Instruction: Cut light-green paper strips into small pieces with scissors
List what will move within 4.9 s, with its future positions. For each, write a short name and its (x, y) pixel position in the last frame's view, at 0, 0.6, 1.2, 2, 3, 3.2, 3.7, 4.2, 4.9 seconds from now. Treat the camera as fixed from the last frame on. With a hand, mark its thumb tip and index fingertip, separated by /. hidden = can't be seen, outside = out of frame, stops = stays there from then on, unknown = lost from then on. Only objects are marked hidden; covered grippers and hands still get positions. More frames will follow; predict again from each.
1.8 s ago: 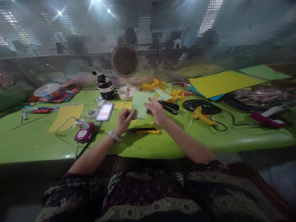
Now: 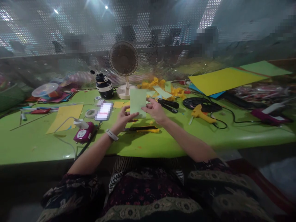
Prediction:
light-green paper piece: (138, 103) (137, 104) (135, 103) (134, 109) (138, 104) (136, 106) (126, 100) (128, 102) (134, 110)
yellow and black utility knife: (144, 129) (144, 129) (144, 129) (144, 129) (144, 129) (144, 129) (144, 129) (155, 128) (156, 116)
left hand: (138, 113)/(133, 108) (140, 119)/(139, 118) (139, 117)/(138, 114) (138, 117)/(136, 113) (129, 109)/(130, 106) (133, 112)/(129, 102) (127, 106)/(121, 96) (128, 106)/(125, 105) (132, 113)/(128, 114)
right hand: (139, 108)/(141, 100) (139, 109)/(140, 100) (136, 112)/(141, 112) (139, 116)/(143, 117) (142, 112)/(146, 113) (139, 115)/(143, 115) (141, 116)/(142, 116) (152, 130)/(152, 128) (156, 120)/(154, 117)

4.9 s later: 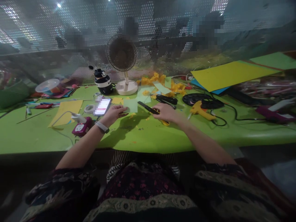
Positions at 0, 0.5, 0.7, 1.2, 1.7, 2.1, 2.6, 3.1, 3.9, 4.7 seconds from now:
light-green paper piece: (130, 105) (131, 112) (130, 114) (131, 114) stops
yellow and black utility knife: (153, 112) (150, 118) (149, 119) (150, 120) (150, 120) (149, 120) (148, 121) (148, 122) (146, 123) (142, 126)
left hand: (128, 108)/(125, 109) (128, 116)/(126, 117) (124, 113)/(124, 111) (131, 123)/(136, 116) (130, 122)/(135, 116) (130, 122)/(136, 116) (129, 120)/(135, 114) (129, 119)/(135, 114) (128, 117)/(134, 111) (130, 119)/(134, 110)
right hand: (153, 116)/(151, 113) (151, 122)/(149, 119) (151, 121)/(149, 120) (153, 123)/(154, 120) (153, 123)/(151, 120) (152, 122)/(148, 120) (151, 123)/(147, 121) (151, 124)/(147, 121) (147, 124)/(143, 122) (141, 128)/(138, 124)

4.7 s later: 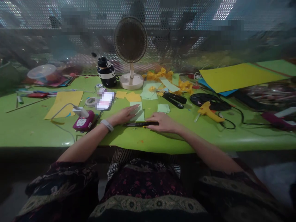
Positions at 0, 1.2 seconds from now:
right hand: (147, 126)/(144, 122) (141, 94)/(140, 95)

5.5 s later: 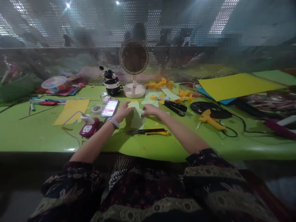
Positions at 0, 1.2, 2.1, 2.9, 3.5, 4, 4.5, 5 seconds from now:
light-green paper piece: (135, 115) (143, 108) (143, 108) (145, 115) (143, 109) (147, 106) stops
right hand: (142, 117)/(143, 113) (144, 109)/(151, 115) (143, 111)/(151, 116) (147, 106)/(149, 110) (144, 109)/(150, 114) (146, 108)/(156, 113) (145, 109)/(154, 113) (145, 118)/(149, 117)

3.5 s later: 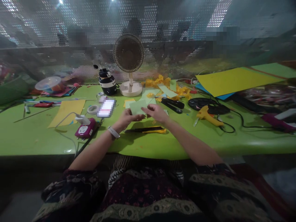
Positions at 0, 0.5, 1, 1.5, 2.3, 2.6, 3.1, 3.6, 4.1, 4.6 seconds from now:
light-green paper piece: (138, 108) (143, 104) (142, 105) (142, 106) (139, 105) (140, 105) (139, 106) (145, 100) (133, 107) (129, 102)
left hand: (144, 116)/(142, 113) (139, 112)/(136, 109) (139, 112)/(137, 109) (142, 116)/(141, 113) (139, 113)/(137, 111) (139, 113)/(138, 111) (140, 114)/(139, 111) (134, 109)/(134, 104) (133, 106)/(131, 106) (129, 102)/(127, 102)
right hand: (139, 108)/(146, 112) (141, 107)/(152, 111) (140, 108)/(150, 111) (141, 117)/(145, 115) (146, 112)/(148, 112) (145, 114)/(148, 114) (142, 116)/(147, 116) (148, 109)/(151, 111) (142, 126)/(145, 121) (146, 129)/(146, 124)

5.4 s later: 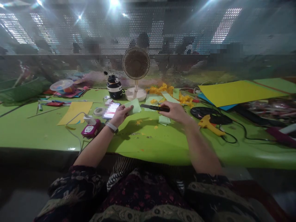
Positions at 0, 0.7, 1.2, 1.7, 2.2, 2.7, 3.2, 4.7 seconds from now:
yellow and black utility knife: (157, 108) (155, 112) (154, 114) (154, 114) (153, 115) (150, 117) (147, 123) (146, 132)
right hand: (160, 113)/(159, 109) (155, 115)/(154, 112) (155, 116)/(153, 113) (155, 117)/(154, 114) (153, 118)/(151, 116) (150, 120)/(149, 118) (149, 126)/(147, 124) (151, 110)/(151, 109)

